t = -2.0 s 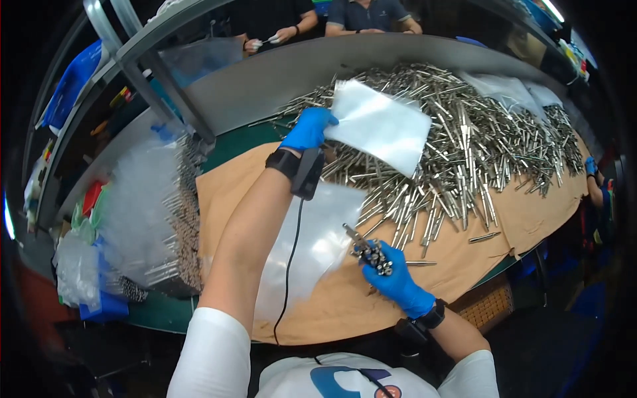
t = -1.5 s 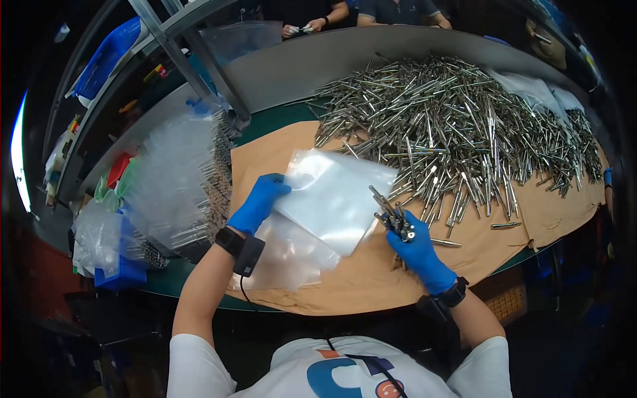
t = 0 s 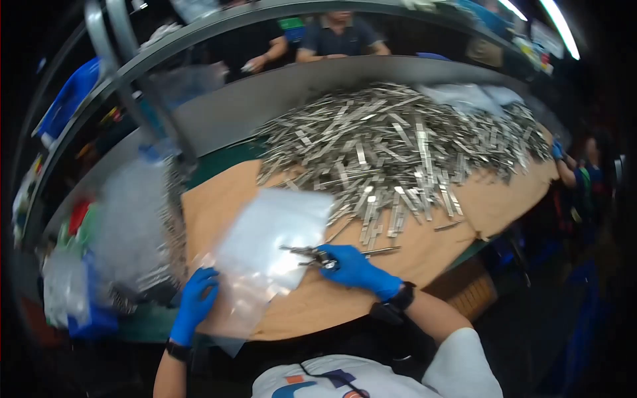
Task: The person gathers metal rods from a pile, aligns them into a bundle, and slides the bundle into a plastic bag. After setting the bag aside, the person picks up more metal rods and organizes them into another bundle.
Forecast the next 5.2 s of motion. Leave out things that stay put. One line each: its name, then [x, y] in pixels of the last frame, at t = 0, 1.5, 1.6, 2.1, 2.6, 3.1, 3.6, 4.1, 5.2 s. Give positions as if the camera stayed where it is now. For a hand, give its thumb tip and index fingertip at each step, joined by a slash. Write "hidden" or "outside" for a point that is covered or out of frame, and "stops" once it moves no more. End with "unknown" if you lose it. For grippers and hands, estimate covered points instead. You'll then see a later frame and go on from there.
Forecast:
bundle of metal rods: [318, 259] [279, 260] [294, 260] [312, 260] [308, 262] [303, 274] [300, 275] stops
stack of whitish plastic bags: [277, 235] [277, 235] [277, 235] [277, 235] [277, 235] [276, 224] [276, 232] [261, 245] [258, 252]
thin stack of clear plastic bags: [239, 303] hidden [248, 291] [228, 275] hidden hidden hidden hidden hidden
left hand: [215, 290]/[216, 282] [218, 261]/[218, 251] [184, 303]/[186, 294] [202, 290]/[218, 292] [263, 270]/[265, 268] [262, 218]/[264, 178] [267, 215]/[264, 176] [248, 206]/[250, 197] [235, 241]/[231, 219]
right hand: [321, 269]/[315, 253] [293, 271]/[287, 260] [307, 270]/[296, 255] [318, 271]/[311, 251] [314, 272]/[307, 257] [313, 281]/[302, 268] [311, 282]/[297, 262] stops

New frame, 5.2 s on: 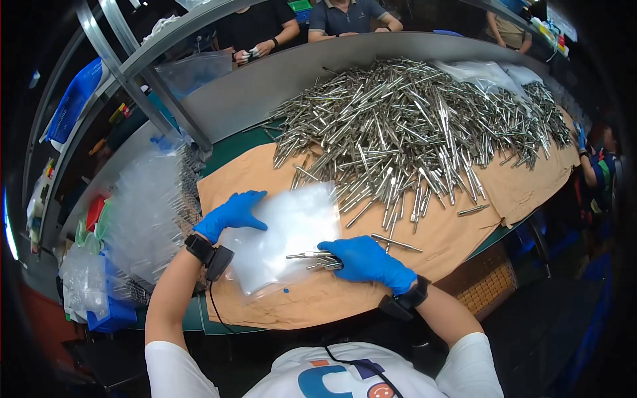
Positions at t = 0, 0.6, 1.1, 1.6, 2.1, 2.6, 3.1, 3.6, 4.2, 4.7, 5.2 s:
bundle of metal rods: [324, 260] [326, 261] [327, 260] [345, 231] [336, 247] [345, 237] [322, 210] [286, 208] [396, 200] [469, 206] [477, 229]
stack of whitish plastic bags: [285, 235] [283, 244] [279, 262] [207, 216] [278, 214] [217, 204] [232, 216] [226, 219] [224, 214] [352, 114] [493, 166]
left hand: [260, 222]/[257, 199] [271, 224]/[274, 210] [272, 240]/[271, 228] [201, 241]/[189, 233] [257, 237]/[253, 229] [222, 239]/[221, 232] [230, 244]/[228, 237] [235, 252]/[230, 244] [215, 237]/[214, 227] [322, 130]/[321, 120] [488, 154]/[486, 153]
right hand: [336, 268]/[326, 248] [335, 266]/[331, 254] [334, 266]/[332, 256] [329, 240]/[332, 226] [323, 257]/[327, 245] [327, 236]/[333, 233] [307, 216]/[310, 205] [276, 212]/[276, 205] [384, 198]/[382, 190] [462, 201]/[457, 193] [469, 221]/[474, 212]

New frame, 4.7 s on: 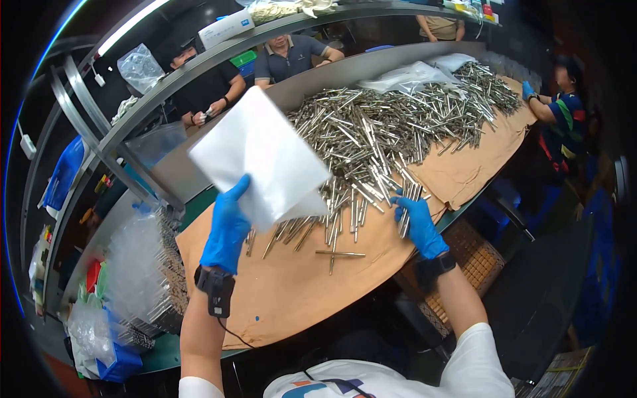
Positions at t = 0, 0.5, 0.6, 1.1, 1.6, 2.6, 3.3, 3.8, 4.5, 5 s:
bundle of metal rods: [409, 204] [421, 222] [419, 221] [438, 227] [486, 195] [492, 213] [453, 239] [427, 272] [343, 263] [281, 274]
stack of whitish plastic bags: [261, 159] [429, 157] [433, 165] [441, 171] [448, 172] stops
left hand: [246, 177]/[248, 169] [419, 150]/[419, 149] [418, 166]/[414, 164] [424, 175]/[408, 158] [432, 176]/[423, 160] [397, 288]/[407, 271] [325, 330]/[330, 320] outside outside [272, 301]/[257, 273]
right hand: [399, 201]/[395, 196] [410, 218]/[413, 208] [408, 216]/[412, 205] [430, 219]/[435, 209] [479, 198]/[482, 192] [491, 201]/[497, 194] [452, 223]/[458, 204] [418, 261]/[412, 226] [320, 256]/[314, 234] [272, 286]/[269, 275]

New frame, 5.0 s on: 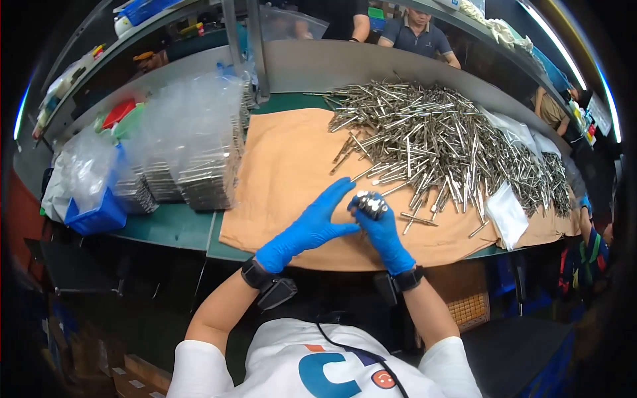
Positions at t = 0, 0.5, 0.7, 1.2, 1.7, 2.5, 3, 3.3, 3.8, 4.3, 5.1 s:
bundle of metal rods: [370, 206] [367, 225] [360, 216] [351, 213] [352, 219] [351, 216] [352, 215] [350, 206] [351, 209] [356, 216] [337, 223]
left hand: [355, 225]/[356, 190] [377, 236]/[391, 222] [372, 225]/[379, 219] [364, 221]/[367, 210] [364, 225]/[367, 214] [361, 223]/[365, 215] [360, 228]/[365, 216] [361, 219]/[365, 210] [362, 221]/[363, 212] [354, 221]/[356, 205] [337, 202]/[347, 207]
right hand: [355, 211]/[356, 199] [355, 237]/[355, 218] [361, 232]/[360, 208] [362, 216]/[361, 199] [369, 198]/[368, 187] [384, 189]/[381, 192] [356, 215]/[351, 201] [363, 190]/[361, 180] [383, 190]/[377, 191] [347, 220]/[346, 205] [348, 231]/[334, 216]

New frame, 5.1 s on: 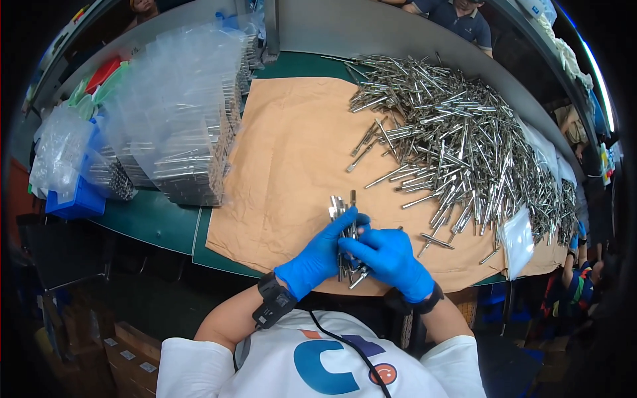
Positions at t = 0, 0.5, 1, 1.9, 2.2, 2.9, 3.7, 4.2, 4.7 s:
bundle of metal rods: [347, 242] [326, 205] [357, 253] [342, 222] [324, 210] [327, 219] [337, 245] [353, 219] [340, 230]
single metal rod: [437, 241] [437, 241] [437, 241] [444, 233] [445, 231] hidden hidden hidden hidden
left hand: [350, 215]/[362, 221] [345, 205]/[345, 199] [350, 226]/[361, 230] [359, 228]/[357, 220] [340, 220]/[339, 216] [331, 227]/[330, 209] [322, 237]/[331, 219] [351, 225]/[357, 208] [335, 232]/[339, 213]
right hand: [359, 253]/[347, 237] [382, 229]/[383, 228] [367, 237]/[369, 234] [432, 233]/[440, 229] [436, 231]/[441, 230] [351, 222]/[343, 200] [345, 270]/[341, 241] [345, 242]/[345, 205] [338, 250]/[338, 215]

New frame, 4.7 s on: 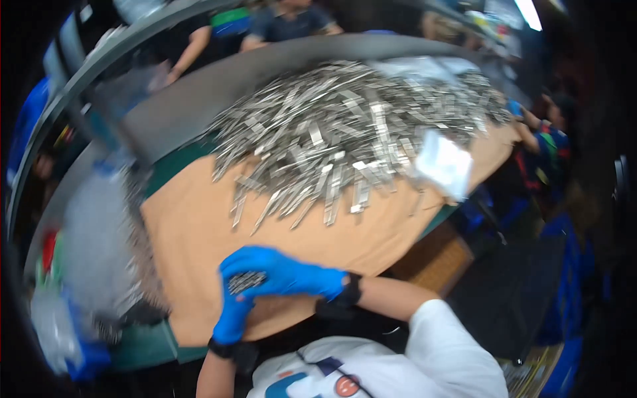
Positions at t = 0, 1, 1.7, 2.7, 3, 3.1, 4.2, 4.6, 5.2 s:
bundle of metal rods: [246, 282] [265, 260] [258, 276] [277, 274] [278, 292] [276, 291] [285, 285] [264, 269] [255, 258]
left hand: [250, 283]/[246, 267] [275, 266]/[275, 251] [271, 280]/[270, 262] [288, 275]/[292, 260] [285, 286]/[293, 280] [282, 285]/[291, 279] [297, 294]/[293, 271] [279, 271]/[269, 257] [272, 266]/[267, 258]
right hand: [244, 300]/[227, 274] [259, 275]/[242, 255] [251, 287]/[239, 268] [257, 262]/[249, 255] [264, 270]/[254, 256] [266, 263]/[253, 243] [288, 302]/[269, 289] [290, 272]/[269, 244] [289, 263]/[276, 246]

